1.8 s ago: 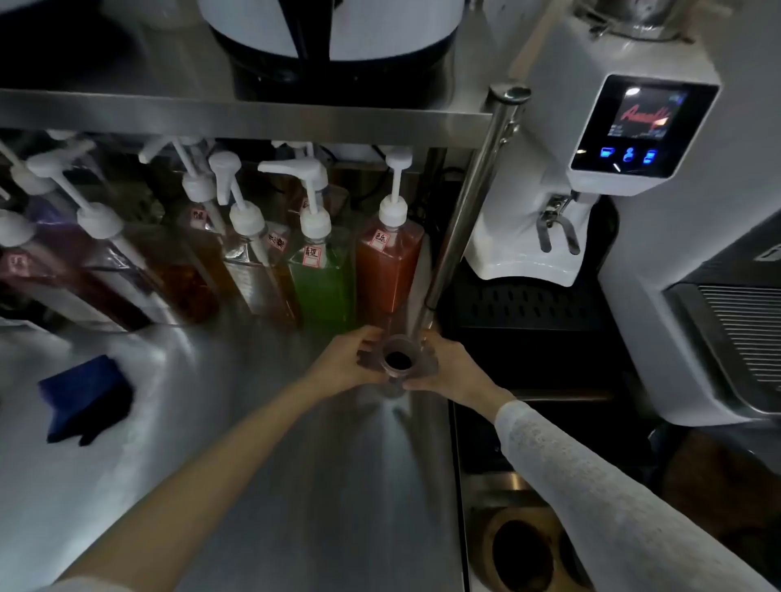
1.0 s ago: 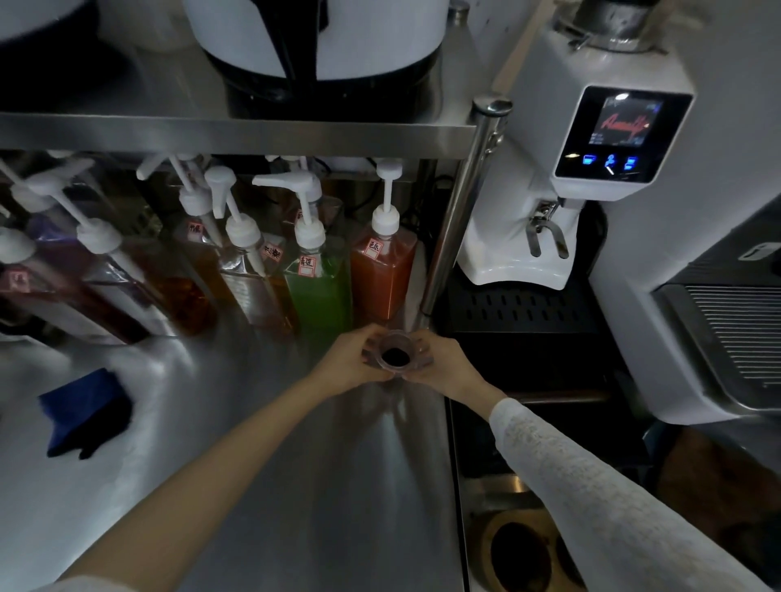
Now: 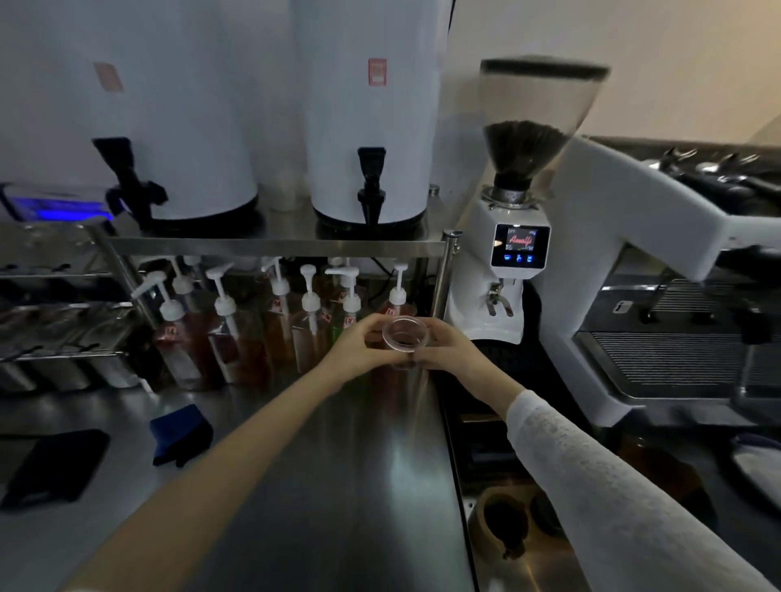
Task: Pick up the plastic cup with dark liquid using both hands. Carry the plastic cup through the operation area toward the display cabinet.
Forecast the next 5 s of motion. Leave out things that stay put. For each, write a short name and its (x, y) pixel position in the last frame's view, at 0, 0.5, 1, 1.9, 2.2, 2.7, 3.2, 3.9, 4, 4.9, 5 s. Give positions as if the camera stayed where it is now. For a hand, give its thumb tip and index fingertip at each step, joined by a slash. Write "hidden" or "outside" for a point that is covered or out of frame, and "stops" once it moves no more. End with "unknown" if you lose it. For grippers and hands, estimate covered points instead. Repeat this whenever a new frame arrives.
small clear plastic cup: (405, 338) (390, 320) (442, 332) outside outside hidden hidden hidden hidden hidden hidden
left hand: (407, 358)/(400, 324) (396, 322)/(394, 290) (431, 326)/(438, 298) outside outside unknown
right hand: (408, 359)/(406, 327) (392, 331)/(390, 300) (450, 336)/(436, 311) outside outside unknown

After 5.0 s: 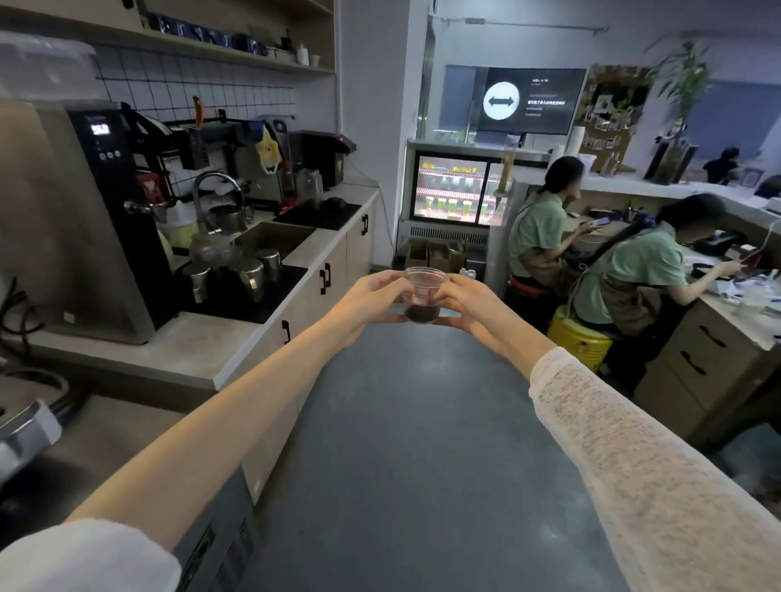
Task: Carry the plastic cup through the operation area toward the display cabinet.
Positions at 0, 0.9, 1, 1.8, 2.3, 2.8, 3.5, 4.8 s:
small clear plastic cup: (423, 295) (411, 226) (411, 218) (427, 196) (435, 187) (430, 180) (423, 163) (434, 152)
left hand: (411, 286)/(416, 280) (403, 219)/(407, 217) (404, 212)/(407, 212) (423, 189)/(425, 188) (431, 181)/(432, 182) (427, 174)/(427, 176) (420, 157)/(422, 159) (432, 149)/(433, 151)
right hand: (433, 302)/(420, 288) (416, 225)/(410, 219) (416, 219)/(410, 213) (430, 194)/(429, 193) (439, 184)/(438, 183) (433, 178)/(431, 176) (425, 159)/(424, 161) (437, 151)/(435, 154)

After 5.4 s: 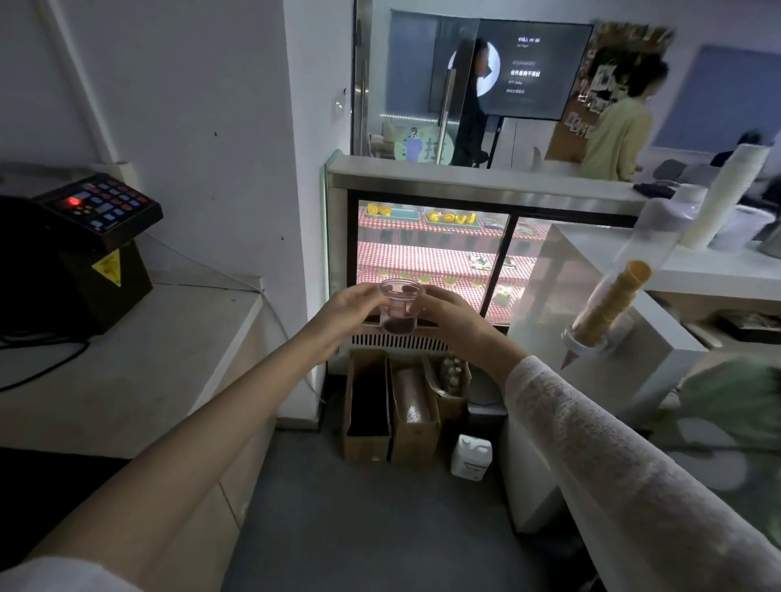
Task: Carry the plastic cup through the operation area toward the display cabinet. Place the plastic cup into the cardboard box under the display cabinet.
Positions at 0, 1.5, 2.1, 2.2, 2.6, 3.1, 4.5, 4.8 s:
small clear plastic cup: (399, 305) (403, 258) (388, 302) (384, 315) (379, 362) (377, 389) stops
left hand: (394, 292)/(395, 294) (406, 256)/(399, 254) (390, 305)/(386, 298) (387, 318)/(383, 310) (381, 367)/(378, 357) (378, 393)/(376, 384) (359, 386)/(362, 376) (357, 384)/(361, 374)
right hand: (411, 308)/(400, 303) (403, 265)/(406, 257) (381, 311)/(390, 292) (377, 323)/(387, 303) (374, 371)/(381, 353) (373, 397)/(380, 383) (379, 391)/(370, 380) (382, 394)/(371, 384)

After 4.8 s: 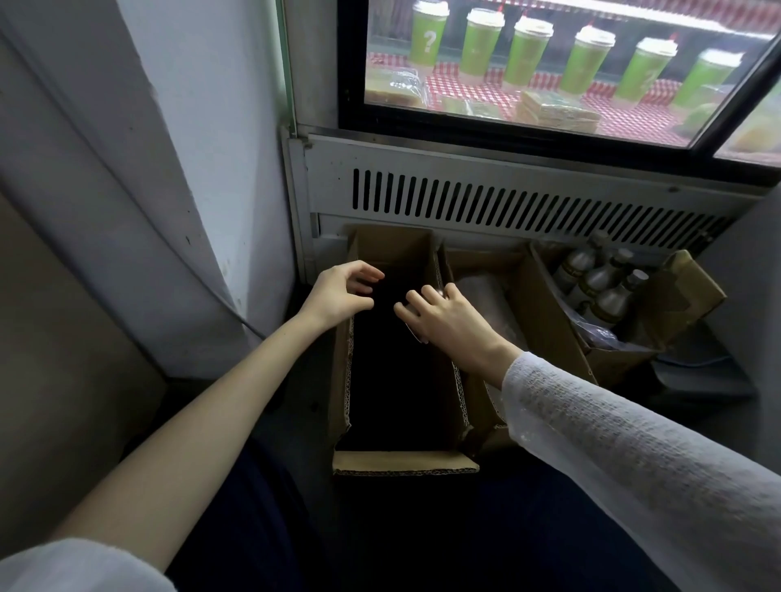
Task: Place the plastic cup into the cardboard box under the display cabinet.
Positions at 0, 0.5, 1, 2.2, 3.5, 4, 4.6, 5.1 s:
small clear plastic cup: (421, 321) (422, 307) (418, 305) (427, 303) (421, 296) (413, 289) (412, 286) (407, 291)
left hand: (369, 304)/(380, 276) (367, 306)/(381, 284) (370, 310)/(386, 290) (374, 308)/(393, 290) (432, 323)/(426, 278) (429, 307)/(416, 268) stops
right hand: (442, 333)/(411, 306) (424, 317)/(404, 308) (415, 322)/(406, 323) (429, 310)/(407, 309) (407, 306)/(430, 281) (463, 289)/(457, 212) (451, 302)/(417, 237) (432, 315)/(408, 254)

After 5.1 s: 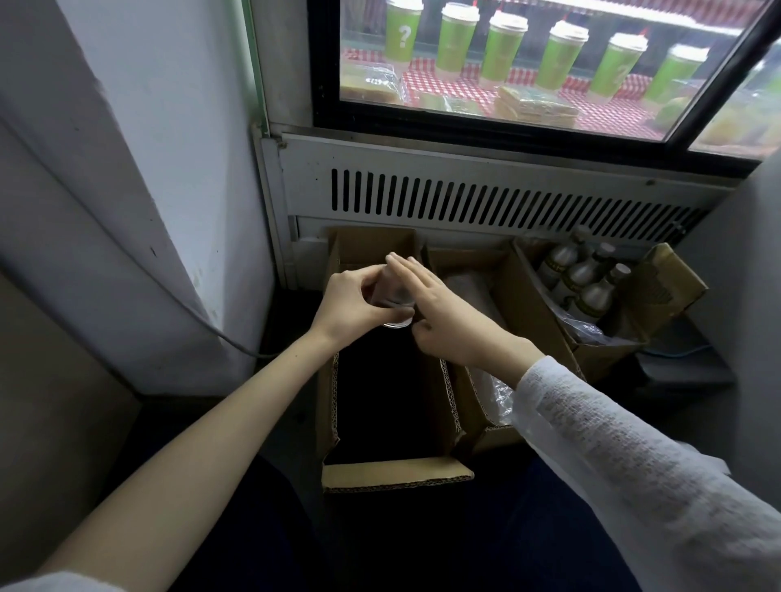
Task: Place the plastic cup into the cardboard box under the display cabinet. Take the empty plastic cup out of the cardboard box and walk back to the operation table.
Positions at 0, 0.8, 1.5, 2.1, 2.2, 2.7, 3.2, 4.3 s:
small clear plastic cup: (393, 295) (403, 293) (413, 287) (427, 240) (434, 210) outside hidden hidden
left hand: (415, 311)/(402, 269) (414, 310)/(391, 249) (415, 302)/(400, 257) (434, 248)/(413, 212) (443, 212)/(420, 173) outside unknown
right hand: (419, 320)/(392, 257) (418, 287)/(412, 290) (413, 308)/(393, 307) (434, 253)/(418, 257) (443, 218)/(425, 224) outside unknown

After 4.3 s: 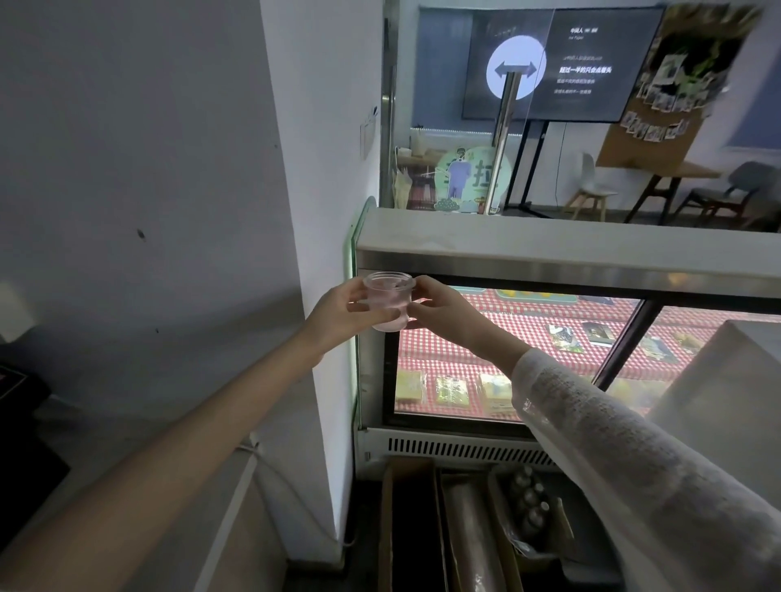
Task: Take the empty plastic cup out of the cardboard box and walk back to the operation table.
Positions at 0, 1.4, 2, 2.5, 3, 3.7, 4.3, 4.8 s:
small clear plastic cup: (388, 300) (188, 458) hidden hidden hidden hidden hidden hidden
left hand: (400, 312)/(389, 286) (238, 478)/(171, 420) unknown
right hand: (405, 305)/(398, 293) (223, 448)/(198, 424) unknown

